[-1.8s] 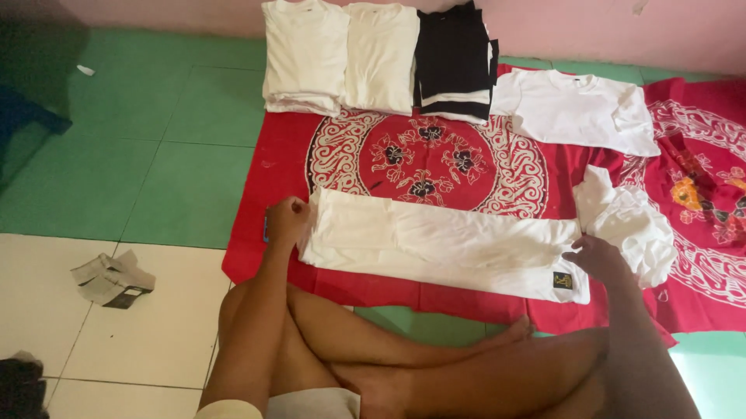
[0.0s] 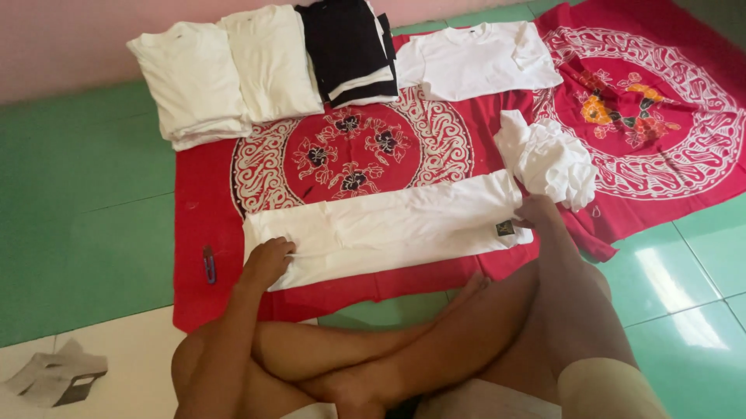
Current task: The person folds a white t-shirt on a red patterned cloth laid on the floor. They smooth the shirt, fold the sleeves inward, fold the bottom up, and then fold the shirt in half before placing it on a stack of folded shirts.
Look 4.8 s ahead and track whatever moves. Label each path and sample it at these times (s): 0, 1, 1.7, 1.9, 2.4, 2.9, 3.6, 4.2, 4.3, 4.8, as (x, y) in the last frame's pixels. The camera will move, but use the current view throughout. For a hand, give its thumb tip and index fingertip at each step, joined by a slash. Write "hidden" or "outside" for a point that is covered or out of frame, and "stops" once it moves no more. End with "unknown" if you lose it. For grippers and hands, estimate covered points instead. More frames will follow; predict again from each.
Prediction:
white t-shirt: (387, 230) (385, 232) (379, 234) (376, 235) (377, 234) (376, 238) (362, 240) stops
left hand: (292, 260)/(292, 255) (302, 247)/(276, 226) (382, 245)/(358, 207) (424, 254)/(409, 216) (428, 249)/(413, 220) (449, 256)/(429, 219) (402, 210)/(422, 217) (431, 225)/(404, 218) (432, 217)/(406, 205) (424, 228)/(415, 198)
right hand: (524, 217)/(524, 215) (500, 213)/(528, 202) (503, 213)/(518, 205) (508, 208)/(517, 201) (498, 212)/(517, 203) (493, 215)/(512, 205) (448, 218)/(442, 184) (457, 211)/(451, 193) (455, 213)/(448, 191) (451, 210)/(440, 191)

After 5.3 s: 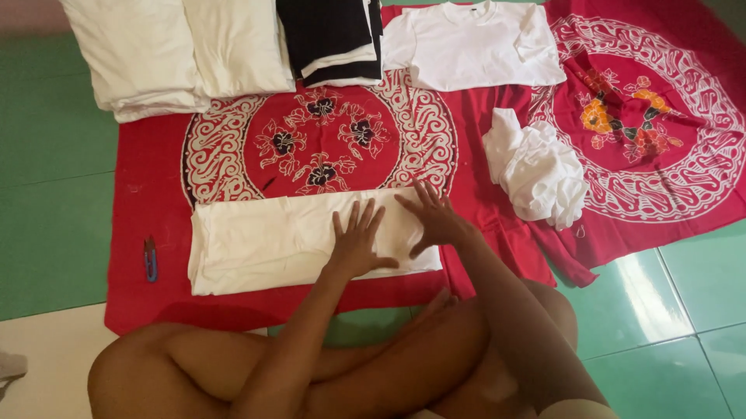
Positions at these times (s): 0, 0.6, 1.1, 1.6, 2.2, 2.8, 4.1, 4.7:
white t-shirt: (314, 241) (317, 242) (310, 243) (262, 250) (246, 253) (247, 256) (306, 248) (307, 254)
left hand: (401, 266)/(384, 209) (426, 271)/(438, 258) (428, 257)/(418, 258) (285, 270)/(280, 253) (191, 287)/(195, 282) (197, 278)/(192, 264) (279, 303)/(280, 282) (276, 295)/(265, 297)
right hand: (414, 257)/(397, 197) (439, 211)/(425, 189) (428, 212)/(415, 195) (343, 204)/(333, 194) (194, 212)/(201, 198) (204, 226)/(200, 215) (365, 286)/(360, 270) (358, 277)/(368, 281)

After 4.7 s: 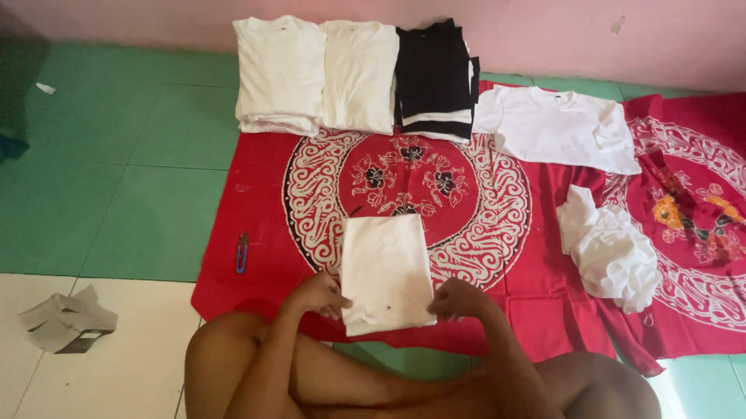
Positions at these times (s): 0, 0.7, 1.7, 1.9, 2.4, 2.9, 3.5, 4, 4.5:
left hand: (353, 304)/(340, 304) (347, 223)/(338, 213) (380, 238)/(381, 211) (376, 239)/(378, 214) (374, 238)/(372, 211) (370, 235)/(363, 208) (365, 229)/(362, 220) (361, 225)/(363, 223) (363, 236)/(367, 236)
right hand: (427, 306)/(434, 312) (413, 237)/(418, 230) (380, 246)/(383, 216) (385, 240)/(394, 214) (386, 237)/(396, 212) (384, 238)/(397, 207) (400, 269)/(406, 278) (414, 332)/(408, 338) (388, 310)/(392, 306)

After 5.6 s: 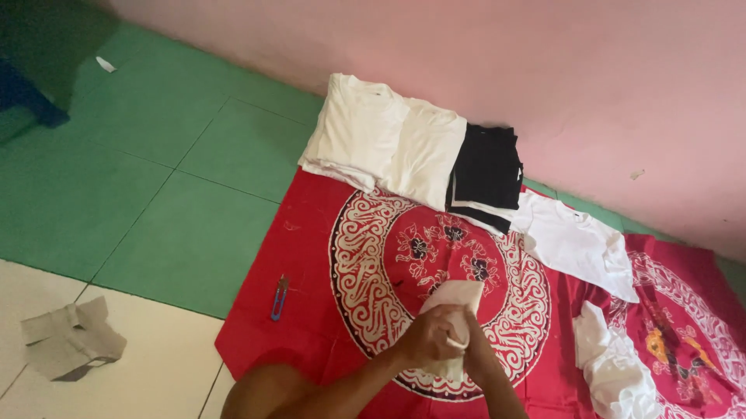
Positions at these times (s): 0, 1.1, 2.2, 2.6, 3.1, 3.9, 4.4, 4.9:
white t-shirt: (450, 320) (494, 145) (484, 163) (490, 161) stops
white t-shirt: (614, 367) (614, 367) (614, 367) (614, 367) (605, 356) (611, 357) (596, 364) (669, 382)
right hand: (462, 309)/(437, 324) (512, 145)/(506, 134) (469, 167)/(483, 130) (473, 173)/(489, 153) (576, 361)/(610, 339) (664, 403)/(660, 410) (580, 393)/(590, 398) (715, 417)/(714, 381)

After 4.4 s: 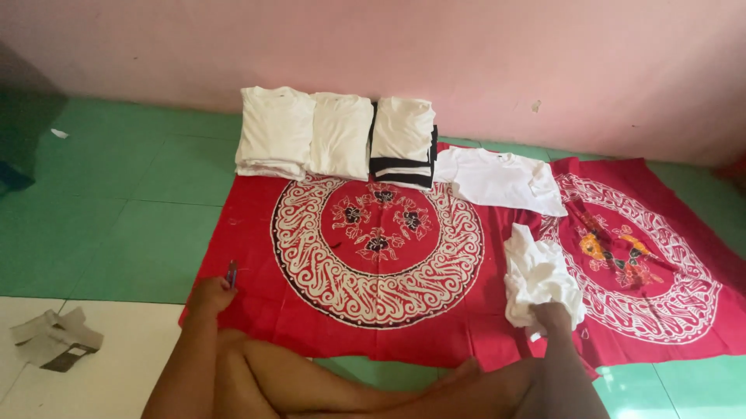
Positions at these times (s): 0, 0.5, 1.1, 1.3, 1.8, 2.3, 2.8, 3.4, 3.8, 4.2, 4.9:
white t-shirt: (541, 279) (552, 254) (510, 290) (513, 288) (475, 273) (464, 277) (459, 278) (421, 265) (361, 287) (368, 291) (371, 293)
blue thread snips: (231, 276) (232, 273) (232, 270) (204, 270) (180, 293) stops
left hand: (239, 290)/(232, 289) (244, 279)/(231, 285) (237, 276)/(222, 282) (209, 274)/(191, 287) (221, 266)/(194, 258) (384, 317)/(387, 294) (363, 285)/(371, 278) (328, 232)/(344, 227) (249, 268)/(249, 260) (302, 308)/(285, 269) (282, 314)/(252, 264)
right hand: (526, 305)/(540, 310) (572, 263)/(575, 239) (493, 275)/(494, 273) (494, 279)/(497, 269) (424, 296)/(416, 283) (454, 304)/(457, 279) (469, 291)/(470, 294) (523, 264)/(523, 253) (423, 301)/(421, 288) (449, 329)/(493, 299) (491, 353)/(513, 300)

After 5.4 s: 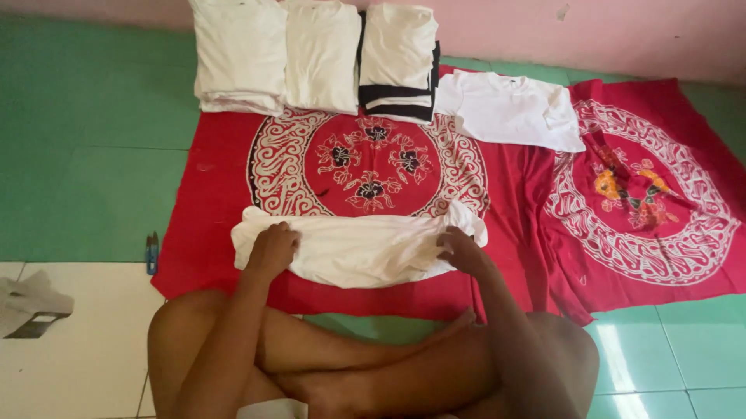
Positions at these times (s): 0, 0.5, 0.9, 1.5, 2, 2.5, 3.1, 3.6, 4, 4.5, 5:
white t-shirt: (364, 248) (370, 246) (357, 239) (356, 228) (357, 214) (362, 220) (359, 218) (353, 222) (355, 228) (358, 232) (377, 216)
left hand: (294, 247)/(294, 250) (300, 249)/(297, 247) (312, 219)/(313, 220) (266, 204)/(266, 193) (259, 186)/(246, 172) (295, 225)/(296, 214) (252, 184)/(251, 180) (320, 220)/(316, 241) (311, 242)/(310, 242) (252, 208)/(244, 197) (221, 164)/(214, 166)
right hand: (437, 256)/(437, 242) (453, 239)/(455, 229) (380, 258)/(378, 232) (389, 207)/(391, 208) (343, 226)/(349, 215) (360, 206)/(354, 211) (350, 232)/(353, 231) (317, 252)/(324, 219) (368, 268)/(360, 251) (465, 239)/(465, 221) (527, 209)/(524, 200)

